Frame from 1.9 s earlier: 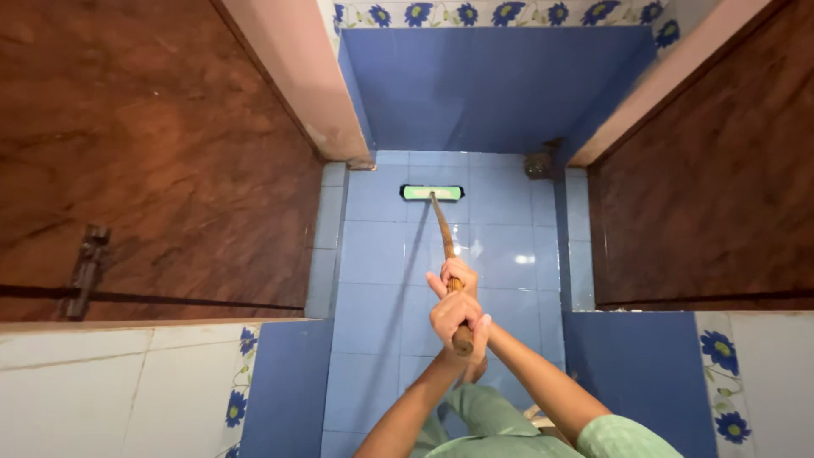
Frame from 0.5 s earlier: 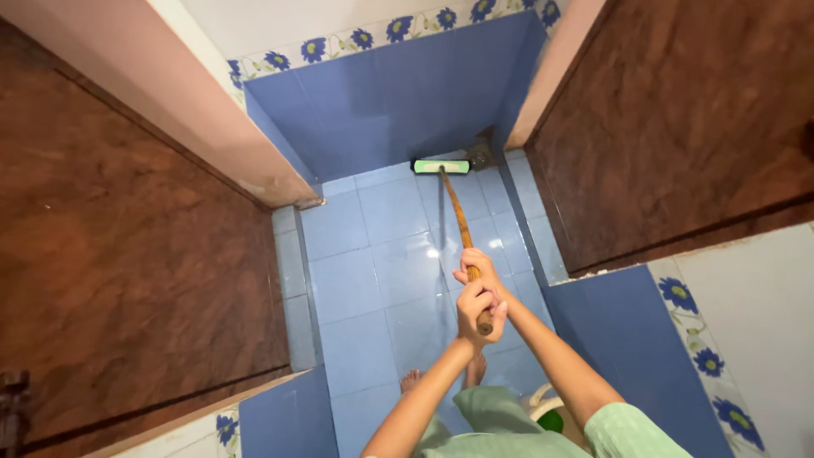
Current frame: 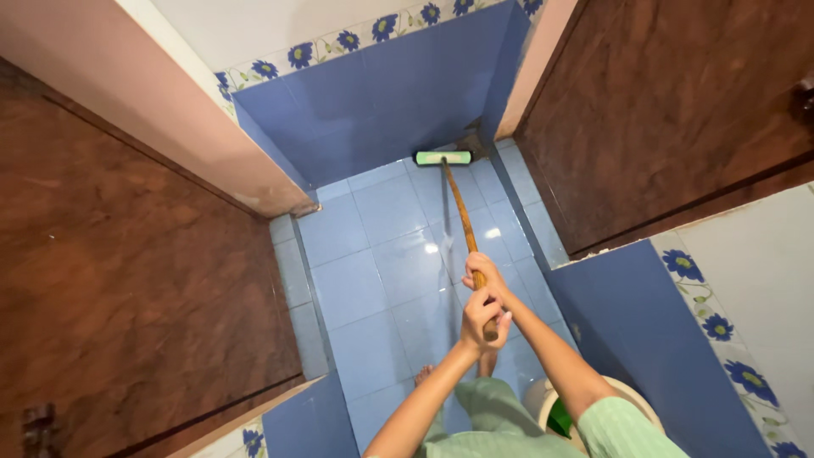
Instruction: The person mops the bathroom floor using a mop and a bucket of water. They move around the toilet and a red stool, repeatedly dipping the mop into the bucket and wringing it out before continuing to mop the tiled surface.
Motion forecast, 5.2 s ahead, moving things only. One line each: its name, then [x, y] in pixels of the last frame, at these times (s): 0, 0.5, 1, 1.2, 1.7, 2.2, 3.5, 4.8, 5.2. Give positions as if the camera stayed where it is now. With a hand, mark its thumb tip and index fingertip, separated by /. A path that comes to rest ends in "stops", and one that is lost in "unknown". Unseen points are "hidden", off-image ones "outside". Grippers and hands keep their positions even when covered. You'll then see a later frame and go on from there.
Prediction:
green floor mop with wooden handle: [466, 220] [464, 241] [453, 260] [445, 263] [448, 266] [464, 255] [524, 310] [479, 443] [466, 384]
left hand: [508, 313]/[497, 316] [520, 318]/[503, 323] [506, 331]/[489, 336] [497, 336]/[478, 342] [481, 349]/[468, 352] [496, 343]/[479, 346] [482, 351]/[472, 354] [522, 456]/[498, 457] [553, 412]/[535, 409]
right hand: [459, 275]/[471, 269] [467, 285]/[473, 277] [467, 299]/[464, 294] [472, 304]/[462, 305] [444, 321]/[446, 305] [447, 286]/[461, 289] [468, 329]/[480, 320] [485, 375]/[489, 398] [471, 366]/[498, 386]

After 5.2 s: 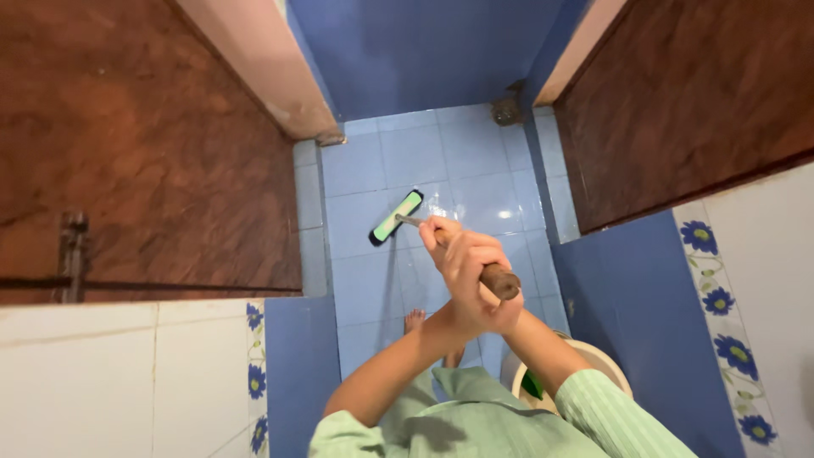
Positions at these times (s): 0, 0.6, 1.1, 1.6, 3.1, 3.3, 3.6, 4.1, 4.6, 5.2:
green floor mop with wooden handle: [441, 237] [435, 340] [467, 306] [456, 444] [550, 233] [551, 231] [540, 202] [484, 213] [489, 185] [513, 218]
left hand: [514, 274]/[499, 267] [483, 335]/[458, 323] [560, 402]/[533, 390] outside [619, 333]/[602, 318] [615, 362]/[604, 333] [537, 332]/[539, 270] [477, 280]/[485, 228] [479, 277]/[484, 230] [526, 264]/[522, 225]
right hand: [451, 226]/[471, 252] [526, 320]/[483, 325] [446, 281]/[449, 282] [437, 373]/[440, 369] [596, 300]/[598, 295] [570, 295]/[570, 295] [544, 241]/[556, 256] [478, 263]/[498, 275] [484, 227]/[498, 241] [533, 280]/[533, 277]

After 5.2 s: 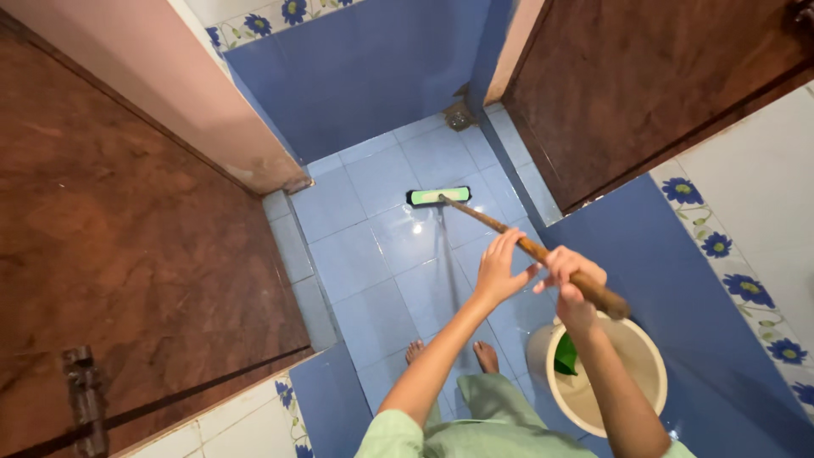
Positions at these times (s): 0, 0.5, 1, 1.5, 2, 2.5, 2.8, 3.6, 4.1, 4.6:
green floor mop with wooden handle: [519, 239] [466, 214] [464, 208] [451, 248] [483, 225] [402, 227] [402, 227] [376, 221] [408, 223] [521, 207]
left hand: [538, 272]/[521, 236] [487, 261]/[485, 249] [501, 244]/[488, 227] [489, 276]/[482, 267] [538, 257]/[527, 242] [422, 245]/[417, 243] [418, 236]/[410, 227] [426, 277]/[423, 280] [432, 225]/[418, 222] [561, 226]/[553, 169]
right hand: [562, 295]/[557, 288] [461, 303]/[483, 291] [486, 283]/[500, 269] [484, 349]/[490, 320] [588, 304]/[566, 285] [399, 313]/[413, 289] [418, 264]/[427, 264] [378, 263]/[390, 249] [388, 218]/[393, 221] [495, 202]/[494, 200]

